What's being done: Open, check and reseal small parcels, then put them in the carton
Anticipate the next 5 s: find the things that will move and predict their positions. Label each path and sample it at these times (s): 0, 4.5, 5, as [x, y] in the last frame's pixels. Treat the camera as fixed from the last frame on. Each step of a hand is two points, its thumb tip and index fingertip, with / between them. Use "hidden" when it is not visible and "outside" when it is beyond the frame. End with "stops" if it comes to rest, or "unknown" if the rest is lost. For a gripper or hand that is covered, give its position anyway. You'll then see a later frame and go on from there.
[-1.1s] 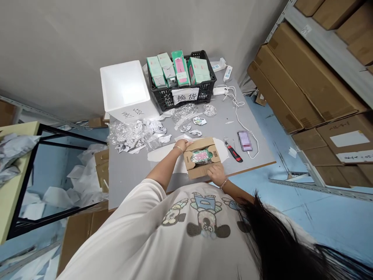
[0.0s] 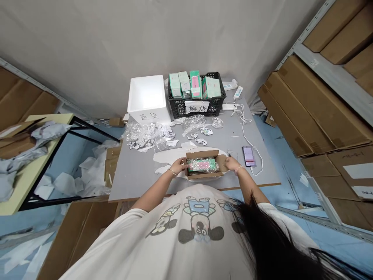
opened brown cardboard parcel: [204, 166] hidden [167, 151]
green and white product box: [203, 165] [211, 163] [210, 163]
clear bubble wrap: [202, 165] hidden [173, 152]
right hand: [222, 165]/[223, 166] [208, 166]/[215, 159] [209, 173]/[214, 152]

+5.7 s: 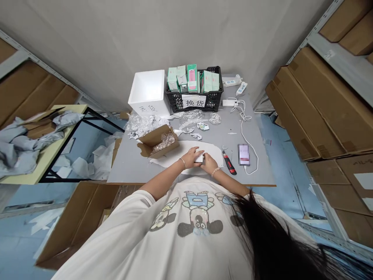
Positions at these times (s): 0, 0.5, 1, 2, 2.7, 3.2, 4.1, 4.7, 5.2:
green and white product box: [199, 158] [201, 158] [200, 162] [198, 160] [199, 165] [203, 162] [202, 162] [201, 166] [201, 167]
light green bottle: hidden hidden hidden hidden hidden [203, 162] [218, 145] [215, 152] [209, 158]
left hand: [201, 164]/[204, 151] [203, 166]/[205, 162] [203, 160]/[206, 158] [199, 162]/[197, 152] [202, 176]/[200, 156] [205, 172]/[203, 155] [204, 170]/[201, 154] [205, 172]/[203, 156] [205, 172]/[201, 158]
right hand: [201, 165]/[202, 156] [201, 166]/[202, 158] [200, 168]/[200, 157] [207, 159]/[205, 152] [199, 169]/[199, 159] [203, 166]/[204, 156] [233, 141]/[227, 144] [233, 139]/[224, 138] [214, 155]/[216, 144]

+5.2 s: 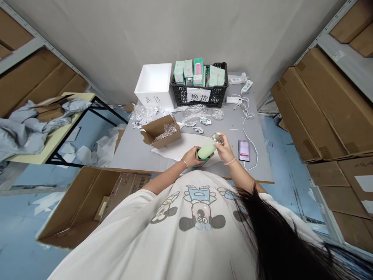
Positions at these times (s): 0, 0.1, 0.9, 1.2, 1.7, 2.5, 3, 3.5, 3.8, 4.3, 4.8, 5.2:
opened brown cardboard parcel: [161, 132] [161, 132] [161, 132] [161, 132] [161, 132] [161, 132] [161, 132] [157, 133] [160, 136] [161, 135] [166, 139] [188, 138]
green and white product box: [200, 158] [201, 157] [197, 152] [198, 153] [198, 155] [197, 154] [192, 140] [215, 82] [222, 66] [219, 70] stops
left hand: [204, 163]/[201, 149] [204, 163]/[201, 149] [199, 161]/[192, 148] [199, 162]/[196, 155] [199, 163]/[194, 154] [196, 154]/[190, 152] [185, 129]/[182, 126] [175, 121]/[172, 116] [175, 129]/[175, 125] [171, 130]/[173, 128] [152, 147]/[151, 144] [169, 141]/[169, 139]
right hand: [214, 144]/[216, 135] [209, 149]/[212, 138] [201, 160]/[201, 154] [204, 147]/[203, 143] [201, 162]/[198, 156] [202, 168]/[203, 154] [198, 151]/[201, 144] [211, 93]/[219, 93] [218, 75]/[227, 74] [216, 77]/[228, 73] [175, 141]/[173, 133] [198, 136]/[202, 136]

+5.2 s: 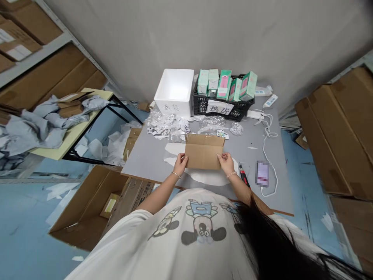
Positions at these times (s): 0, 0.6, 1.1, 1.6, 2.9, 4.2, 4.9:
opened brown cardboard parcel: [204, 152] [215, 160] [216, 157] [217, 156] [217, 166] [216, 164] [212, 162]
left hand: [186, 157]/[186, 154] [207, 177]/[201, 167] [203, 167]/[200, 172] [203, 160]/[199, 167] [211, 165]/[209, 156] [208, 146]/[202, 150] [199, 164]/[189, 153]
right hand: [218, 155]/[221, 155] [224, 180]/[230, 171] [227, 173]/[233, 177] [227, 169]/[234, 176] [218, 177]/[215, 170] [222, 183]/[220, 184] [234, 168]/[232, 162]

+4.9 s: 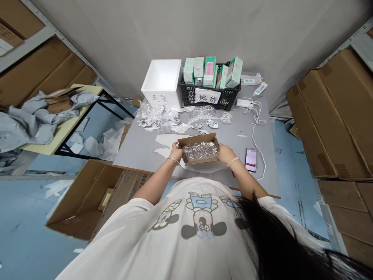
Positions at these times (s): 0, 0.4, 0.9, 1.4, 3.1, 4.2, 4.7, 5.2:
opened brown cardboard parcel: [199, 149] [195, 148] [197, 159] [190, 153] [128, 141] stops
left hand: [185, 151]/[177, 142] [182, 157]/[182, 153] [184, 159]/[182, 160] [163, 161]/[166, 159] [73, 205]/[77, 205] [98, 206]/[101, 206] unknown
right hand: [219, 153]/[218, 148] [217, 164]/[210, 159] [214, 176]/[210, 167] [202, 151]/[201, 150] [100, 154]/[102, 153] unknown

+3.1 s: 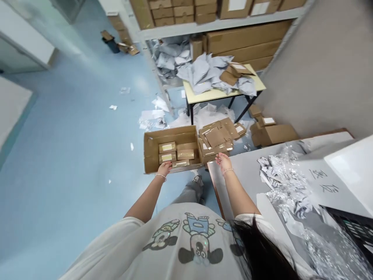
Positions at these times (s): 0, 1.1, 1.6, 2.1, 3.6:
taped brown parcel: [181, 164] [181, 164] [179, 162] [178, 159] outside
left hand: [172, 163]/[171, 163] [166, 156]/[166, 156] unknown

